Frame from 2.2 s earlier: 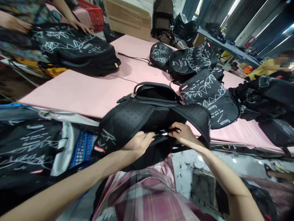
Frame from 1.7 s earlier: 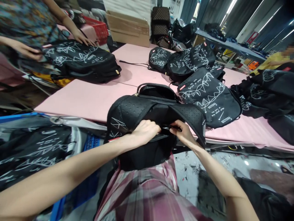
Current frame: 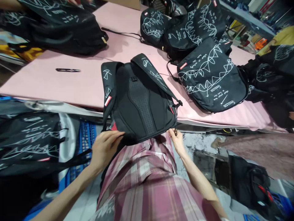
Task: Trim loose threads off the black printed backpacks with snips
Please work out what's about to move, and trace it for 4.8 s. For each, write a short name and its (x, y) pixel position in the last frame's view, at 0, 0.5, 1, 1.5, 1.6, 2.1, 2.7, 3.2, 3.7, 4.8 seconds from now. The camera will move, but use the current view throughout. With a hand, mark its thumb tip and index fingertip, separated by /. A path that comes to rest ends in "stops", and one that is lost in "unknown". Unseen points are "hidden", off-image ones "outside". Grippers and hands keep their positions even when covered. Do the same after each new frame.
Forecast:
black printed backpack: (139, 101) (140, 100) (141, 100) (150, 104) (149, 105) (149, 106) (147, 109) (145, 110) (145, 109) (142, 108)
black thread snips: (175, 131) (177, 135) (173, 131) (134, 153) (139, 150) (178, 130) (172, 133) (169, 137) (169, 136) (189, 129)
left hand: (123, 138)/(127, 135) (163, 126)/(162, 130) (142, 138)/(142, 130) (122, 131)/(133, 129) (118, 133)/(125, 130) (134, 117)/(135, 116) (129, 120)/(133, 118) (124, 117)/(127, 110) (115, 117)/(107, 109) (98, 105)/(111, 108)
right hand: (170, 129)/(168, 135) (174, 134)/(173, 138) (173, 131)/(171, 128) (140, 154)/(133, 151) (141, 151)/(135, 149) (174, 127)/(174, 127) (170, 131)/(168, 130) (165, 134)/(164, 135) (165, 134)/(165, 135) (189, 125)/(185, 125)

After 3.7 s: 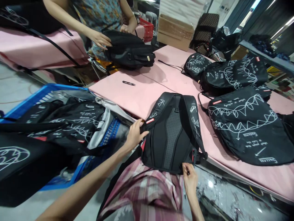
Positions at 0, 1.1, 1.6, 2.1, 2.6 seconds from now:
black printed backpack: (172, 133) (169, 131) (175, 137) (179, 144) (223, 198)
black thread snips: (187, 170) (211, 172) (174, 168) (177, 172) hidden
left hand: (148, 133)/(145, 124) (138, 117)/(146, 122) (150, 123)/(151, 130) (157, 126)/(153, 130) (184, 179)/(183, 166)
right hand: (184, 166)/(182, 166) (212, 167)/(206, 164) (174, 172)/(177, 155) (177, 174)/(178, 158) outside

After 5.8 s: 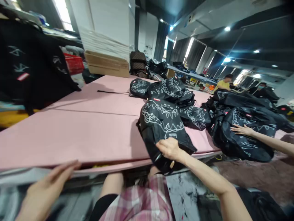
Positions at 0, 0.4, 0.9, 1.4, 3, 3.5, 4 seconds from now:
black printed backpack: (164, 132) (122, 156) (146, 155) (158, 142) (151, 115) (129, 125) (148, 135)
black thread snips: hidden hidden (188, 145) hidden (184, 134) (173, 138) hidden
right hand: (162, 145)/(158, 145) (144, 201)/(144, 200) (183, 143)/(181, 142) (181, 156)/(180, 159) (179, 128)/(174, 135) (168, 134)/(165, 135) (172, 143)/(176, 150)

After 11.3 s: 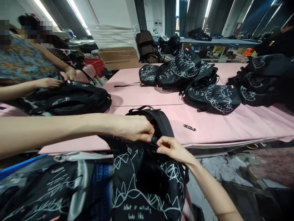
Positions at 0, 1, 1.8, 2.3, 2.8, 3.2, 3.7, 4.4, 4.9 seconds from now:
black printed backpack: (149, 169) (148, 181) (151, 186) (152, 182) (153, 181) (151, 181) (148, 181) (149, 172) (152, 168)
left hand: (150, 140)/(144, 144) (143, 148)/(138, 156) (148, 143)/(142, 147) (147, 141)/(139, 146) (145, 140)/(140, 145) (146, 141)/(142, 145) (149, 137)/(144, 140) (162, 131)/(163, 129) (166, 128)/(156, 127)
right hand: (156, 149)/(158, 151) (159, 162)/(153, 161) (150, 149)/(150, 152) (163, 156)/(162, 160) (163, 154)/(161, 158) (164, 154)/(163, 156) (161, 152)/(162, 154) (167, 145)/(170, 148) (164, 143)/(166, 142)

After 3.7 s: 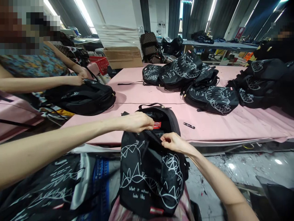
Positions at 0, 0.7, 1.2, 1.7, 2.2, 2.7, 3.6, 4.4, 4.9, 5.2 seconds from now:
black printed backpack: (153, 163) (153, 158) (154, 153) (155, 154) (156, 156) (154, 155) (145, 159) (154, 158) stops
black thread snips: (189, 126) (189, 126) (189, 126) (189, 126) (189, 126) (189, 126) (189, 126) (189, 126) (192, 122) (194, 119)
left hand: (153, 128)/(148, 131) (164, 124)/(165, 123) (168, 120)/(159, 120) (166, 127)/(164, 128) (167, 128)/(160, 128) (169, 121)/(167, 123) (114, 175)/(114, 185) (153, 149)/(156, 147) (150, 150)/(150, 155) (151, 151)/(153, 154)
right hand: (163, 142)/(164, 143) (168, 136)/(171, 140) (166, 134)/(167, 134) (164, 138)/(163, 139) (166, 139)/(170, 142) (172, 143)/(170, 139) (170, 192)/(171, 191) (186, 139)/(184, 143) (188, 124)/(188, 125) (194, 117)/(194, 118)

